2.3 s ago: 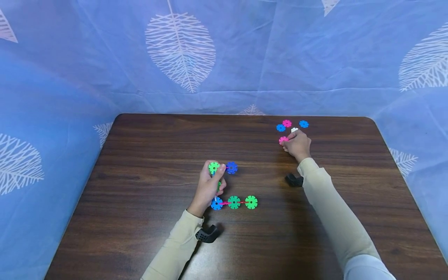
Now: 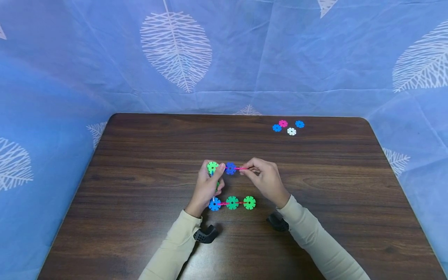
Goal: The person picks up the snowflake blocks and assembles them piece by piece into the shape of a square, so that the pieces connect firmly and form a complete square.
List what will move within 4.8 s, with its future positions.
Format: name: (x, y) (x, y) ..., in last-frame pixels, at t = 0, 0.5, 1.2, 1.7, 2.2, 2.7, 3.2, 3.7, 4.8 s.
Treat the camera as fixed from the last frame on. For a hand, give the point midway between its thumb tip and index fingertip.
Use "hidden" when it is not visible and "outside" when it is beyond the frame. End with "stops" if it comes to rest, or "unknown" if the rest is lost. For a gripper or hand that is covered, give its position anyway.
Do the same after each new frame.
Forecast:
white snowflake block: (291, 131) (291, 131) (291, 131) (291, 131) (292, 131) (293, 131) (296, 136) (288, 147) (248, 167)
right hand: (246, 171) (244, 172) (272, 162) (296, 141) (299, 131) (300, 132) (304, 135) (295, 145) (255, 166)

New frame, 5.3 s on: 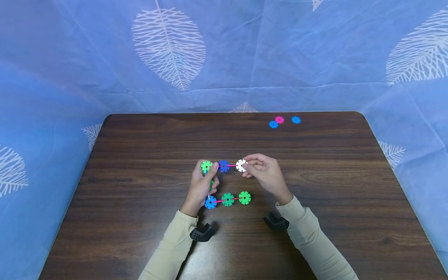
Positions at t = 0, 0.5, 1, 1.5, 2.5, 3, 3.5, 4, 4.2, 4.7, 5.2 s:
multicolored snowflake block frame: (221, 187) (222, 187) (224, 186) (225, 189) (225, 188) (222, 183) (227, 179) (234, 183) (234, 183) (231, 188) (229, 187)
pink snowflake block: (233, 166) (234, 166) (236, 165) (236, 168) (234, 167) (228, 160) (229, 158) (217, 166) (216, 170) hidden hidden
white snowflake block: (242, 166) (242, 165) (244, 164) (244, 166) (242, 167) (235, 157) (237, 153) (218, 157) (216, 161) (213, 166) (210, 165)
right hand: (249, 163) (249, 163) (252, 162) (251, 164) (249, 164) (255, 177) (244, 190) (256, 178) (257, 176) (253, 179) (269, 164)

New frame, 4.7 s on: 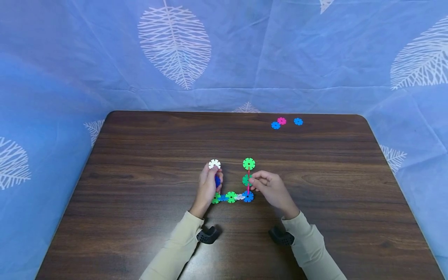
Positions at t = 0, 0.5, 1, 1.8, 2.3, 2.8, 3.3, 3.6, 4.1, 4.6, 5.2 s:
blue snowflake block: (276, 125) (276, 125) (276, 125) (277, 125) (281, 129) (277, 138) (251, 143) (237, 152) (226, 163) (225, 163) (225, 166)
right hand: (255, 180) (271, 165) (290, 136) (280, 128) (286, 130) (283, 135) (258, 145) (245, 155) (234, 165) stops

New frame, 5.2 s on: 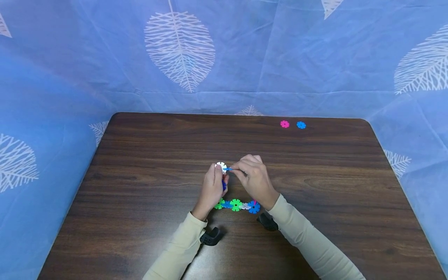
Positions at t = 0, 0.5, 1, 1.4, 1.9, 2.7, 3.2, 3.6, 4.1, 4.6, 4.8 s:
white snowflake block: (221, 167) (216, 170) (217, 169) (214, 168) (212, 167) (212, 167) (212, 166) (214, 165) (213, 166) (215, 168) (217, 167)
pink snowflake block: (285, 124) (285, 124) (285, 124) (285, 124) (285, 122) (288, 129) (270, 141) (252, 160) (238, 166) stops
right hand: (234, 171) (236, 170) (280, 139) (292, 125) (291, 123) (296, 128) (275, 140) (259, 159) (245, 165) (242, 167) (242, 167)

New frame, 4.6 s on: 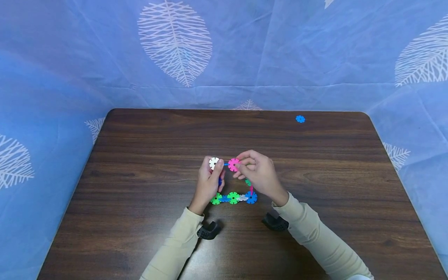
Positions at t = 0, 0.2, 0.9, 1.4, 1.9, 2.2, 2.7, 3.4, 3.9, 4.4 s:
multicolored snowflake block frame: (234, 187) (234, 188) (234, 187) (231, 185) (230, 183) stops
blue snowflake block: (300, 119) (300, 119) (300, 119) (300, 119) (300, 119) (300, 119) (300, 116) (304, 120) (302, 131) (284, 139)
right hand: (241, 162) (241, 162) (240, 162) (264, 147) (297, 137) (306, 126) (304, 121) (308, 122) (308, 130) (288, 140)

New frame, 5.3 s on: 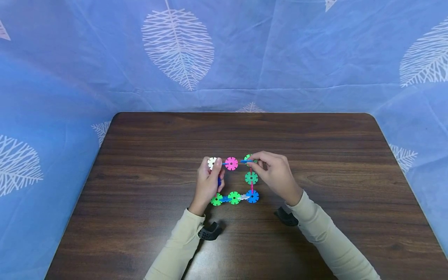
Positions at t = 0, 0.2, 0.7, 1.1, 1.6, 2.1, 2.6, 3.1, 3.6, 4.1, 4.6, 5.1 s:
white snowflake block: (212, 163) (212, 163) (212, 164) (215, 165) (211, 162) (211, 163) (208, 167) (206, 169) (208, 170) (209, 171) (210, 171) (212, 169)
blue snowflake block: (223, 164) (223, 164) (224, 165) (227, 167) (223, 163) (223, 166) (220, 169) (220, 171) (222, 173) stops
blue snowflake block: (246, 161) (244, 163) (242, 164) (244, 166) (241, 163) (240, 166) (237, 167) (236, 168) (238, 170) stops
left hand: (225, 163) (225, 164) (226, 164) (228, 165) (224, 161) (224, 163) (222, 166) (222, 168) (226, 168) (228, 169) (230, 172) (231, 166)
right hand: (254, 164) (251, 165) (248, 167) (250, 167) (255, 159) (255, 157) (253, 162) (254, 167) (254, 170) (258, 172) stops

